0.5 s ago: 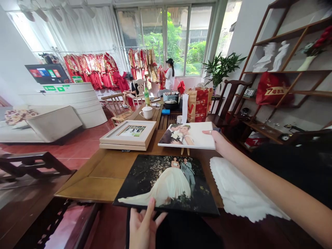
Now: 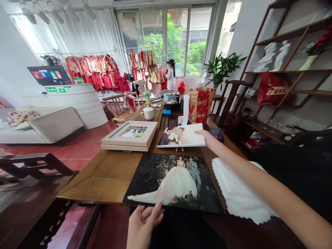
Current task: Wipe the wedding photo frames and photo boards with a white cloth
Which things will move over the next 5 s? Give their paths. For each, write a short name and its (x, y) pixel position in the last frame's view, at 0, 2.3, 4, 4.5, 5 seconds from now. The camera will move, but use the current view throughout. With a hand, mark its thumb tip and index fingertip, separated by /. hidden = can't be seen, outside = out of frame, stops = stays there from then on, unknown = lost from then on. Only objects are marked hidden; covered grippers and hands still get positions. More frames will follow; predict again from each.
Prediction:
white wedding photo board: (182, 136) (179, 136) (190, 136) stops
dark wedding photo board: (174, 180) (179, 176) (179, 176) (179, 176) (194, 172)
white cloth: (244, 190) (244, 190) (248, 173) (168, 168) (160, 169)
left hand: (163, 204)/(155, 204) (138, 147)/(143, 139) (195, 198)/(181, 161) (160, 164)/(157, 160) (156, 166)/(151, 160)
right hand: (193, 133)/(190, 131) (193, 133)/(195, 132) (269, 165)/(271, 160) (226, 166)/(229, 161) (211, 167)/(211, 154)

